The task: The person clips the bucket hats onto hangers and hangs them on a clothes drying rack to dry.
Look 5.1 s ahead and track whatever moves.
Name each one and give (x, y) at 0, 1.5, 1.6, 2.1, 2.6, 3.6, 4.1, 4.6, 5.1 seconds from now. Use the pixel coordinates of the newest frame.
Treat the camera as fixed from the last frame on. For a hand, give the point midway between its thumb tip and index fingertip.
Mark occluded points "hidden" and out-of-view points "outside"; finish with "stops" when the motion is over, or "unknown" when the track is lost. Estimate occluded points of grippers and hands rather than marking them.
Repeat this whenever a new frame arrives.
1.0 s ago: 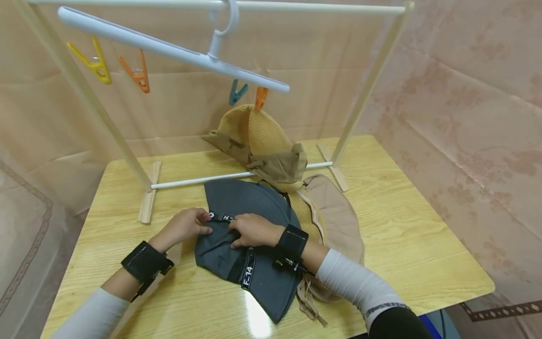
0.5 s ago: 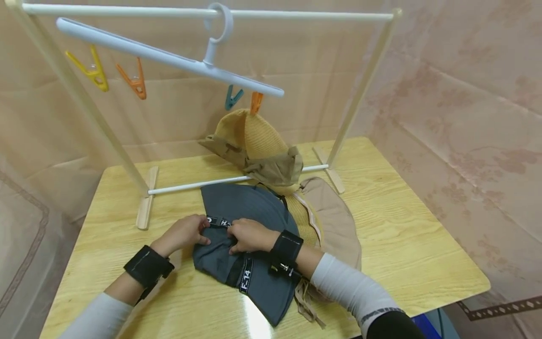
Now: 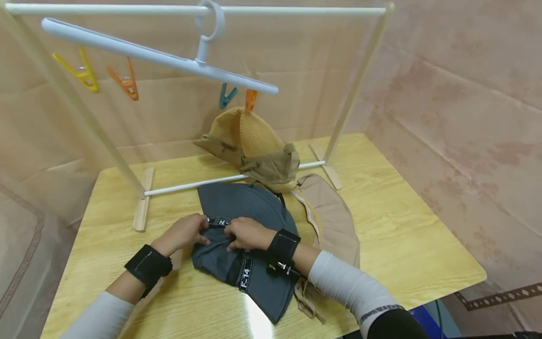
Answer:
dark gray bucket hat with lettered band: (246, 249) (246, 249) (246, 249) (246, 250) (245, 250) (245, 248) (243, 245) (240, 241) (237, 241)
left hand: (209, 238) (209, 239) (210, 239) (210, 238) (209, 238) (208, 232) (202, 212) (194, 205) (189, 202)
right hand: (229, 246) (229, 246) (229, 245) (229, 245) (229, 246) (227, 238) (225, 229) (224, 223) (221, 219)

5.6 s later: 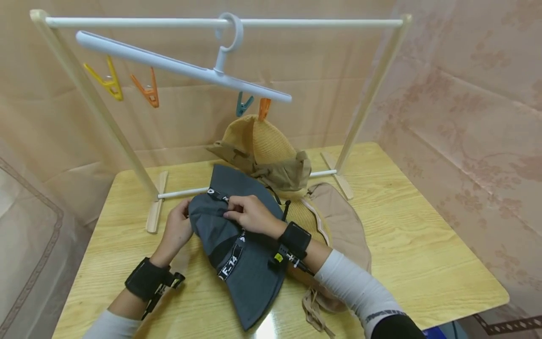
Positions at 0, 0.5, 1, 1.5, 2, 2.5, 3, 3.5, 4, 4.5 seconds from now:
dark gray bucket hat with lettered band: (240, 242) (234, 239) (235, 234) (233, 220) (228, 217) (228, 213) (228, 214) (228, 207) (225, 204) (221, 196)
left hand: (204, 204) (205, 201) (207, 196) (213, 191) (216, 192) (220, 195) (219, 193) (216, 190) (211, 185) (205, 176)
right hand: (229, 216) (227, 210) (228, 204) (229, 195) (226, 194) (228, 193) (230, 193) (229, 188) (229, 182) (235, 177)

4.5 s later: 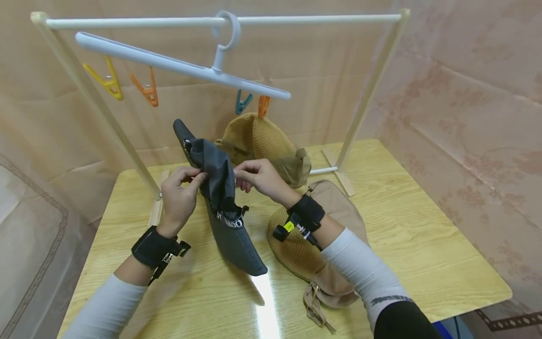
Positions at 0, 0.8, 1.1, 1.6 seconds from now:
dark gray bucket hat with lettered band: (220, 193) (220, 183) (221, 178) (221, 168)
left hand: (205, 174) (207, 159) (208, 155) (209, 146)
right hand: (234, 175) (239, 164) (238, 161) (242, 149)

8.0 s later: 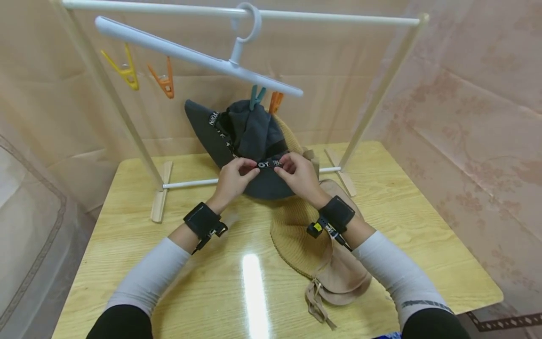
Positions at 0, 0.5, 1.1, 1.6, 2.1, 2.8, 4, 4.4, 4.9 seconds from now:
left hand: (258, 167) (261, 177) (270, 196) (276, 207) (279, 212) (284, 222) (286, 231) stops
right hand: (278, 165) (279, 180) (289, 205) (306, 212) (312, 221) (318, 230) (319, 235) stops

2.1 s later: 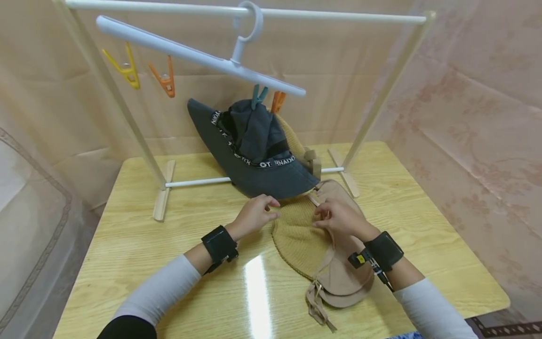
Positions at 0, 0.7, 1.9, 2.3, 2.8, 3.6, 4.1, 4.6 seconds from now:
left hand: (280, 212) (285, 223) (287, 232) (287, 236) (287, 235) (286, 236) (286, 234) (287, 232)
right hand: (314, 222) (320, 231) (320, 236) (320, 237) (321, 237) (329, 231) (330, 227) (330, 225)

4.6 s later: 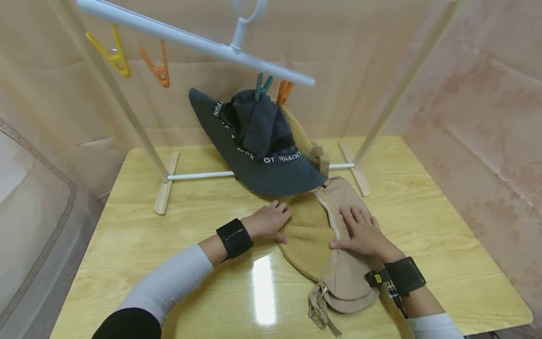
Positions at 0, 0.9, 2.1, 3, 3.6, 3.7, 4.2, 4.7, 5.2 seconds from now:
straw hat with beige fabric brim and ties: (329, 245) (329, 245) (329, 245) (329, 245) (329, 245) (329, 245) (329, 245) (331, 251) (326, 259)

